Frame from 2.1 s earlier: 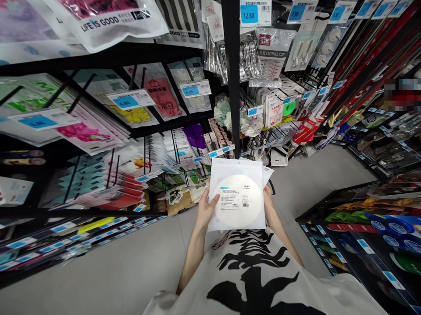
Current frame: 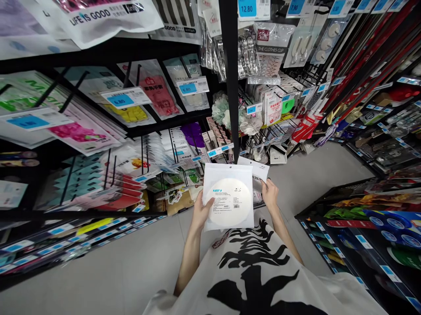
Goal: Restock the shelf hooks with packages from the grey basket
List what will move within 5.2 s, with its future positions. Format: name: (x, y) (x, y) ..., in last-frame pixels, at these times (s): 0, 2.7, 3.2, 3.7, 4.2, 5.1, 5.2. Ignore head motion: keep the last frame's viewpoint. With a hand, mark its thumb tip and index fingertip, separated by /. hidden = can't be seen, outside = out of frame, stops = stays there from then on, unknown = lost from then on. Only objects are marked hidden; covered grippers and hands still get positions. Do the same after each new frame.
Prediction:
white steamer paper package: (228, 197) (227, 202) (228, 203) (228, 203) (218, 190) (211, 185) (211, 186)
white steamer paper package: (257, 179) hidden hidden hidden (245, 202) (243, 198) (244, 197)
left hand: (214, 196)/(209, 188) (218, 202)/(216, 193) (218, 203)/(217, 193) (219, 203)/(220, 196) (220, 204)/(225, 206) (222, 201)/(221, 199) (220, 200)/(219, 196)

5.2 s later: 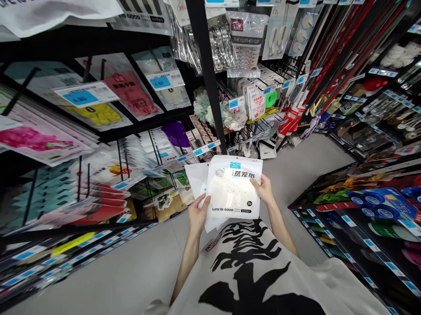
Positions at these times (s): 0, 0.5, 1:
white steamer paper package: (199, 184) (215, 174) (212, 189)
white steamer paper package: (234, 191) (237, 177) hidden
left hand: (209, 196)/(208, 193) (220, 201)/(228, 187) (229, 209)/(233, 195)
right hand: (251, 179)/(250, 174) (239, 181)/(237, 177) (222, 184)/(224, 187)

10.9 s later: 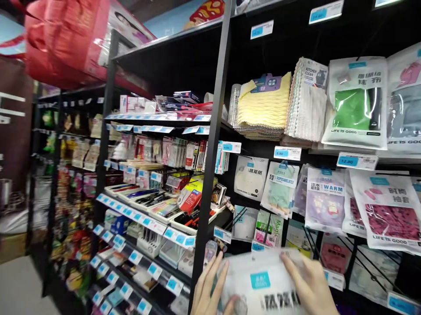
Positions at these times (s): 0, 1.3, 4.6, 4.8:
white steamer paper package: (263, 290) (250, 184) hidden hidden
left hand: (228, 289)/(229, 263) (210, 260)/(219, 249) unknown
right hand: (281, 264)/(281, 267) (248, 143)/(250, 148) unknown

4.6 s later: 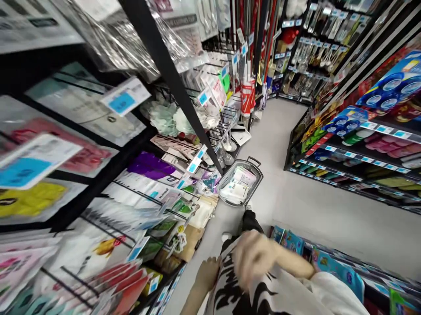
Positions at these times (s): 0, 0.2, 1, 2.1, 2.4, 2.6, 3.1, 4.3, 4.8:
white steamer paper package: (235, 192) (235, 192) (235, 192) (232, 191) (232, 190) (233, 189) (232, 191) (236, 178) (238, 179)
left hand: (225, 261)/(228, 254) (229, 243)/(236, 237) (237, 228)/(241, 231) (230, 222)/(232, 224) stops
right hand: (235, 279)/(232, 265) (241, 191)/(241, 190) (245, 192)/(243, 192) (243, 194)/(241, 195) (244, 192)/(242, 193) (244, 189)/(242, 188) (243, 194)/(242, 196) (246, 189)/(243, 190) unknown

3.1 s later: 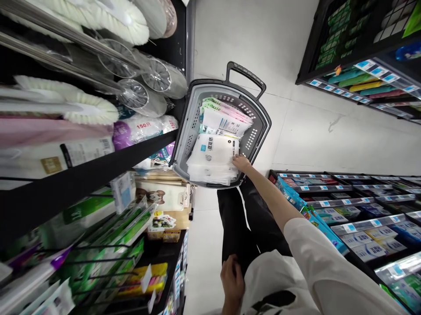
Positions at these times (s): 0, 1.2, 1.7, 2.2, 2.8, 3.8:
white steamer paper package: (214, 156) (221, 176) (238, 238) outside hidden hidden
right hand: (236, 164)/(234, 165) (260, 219)/(253, 222) unknown

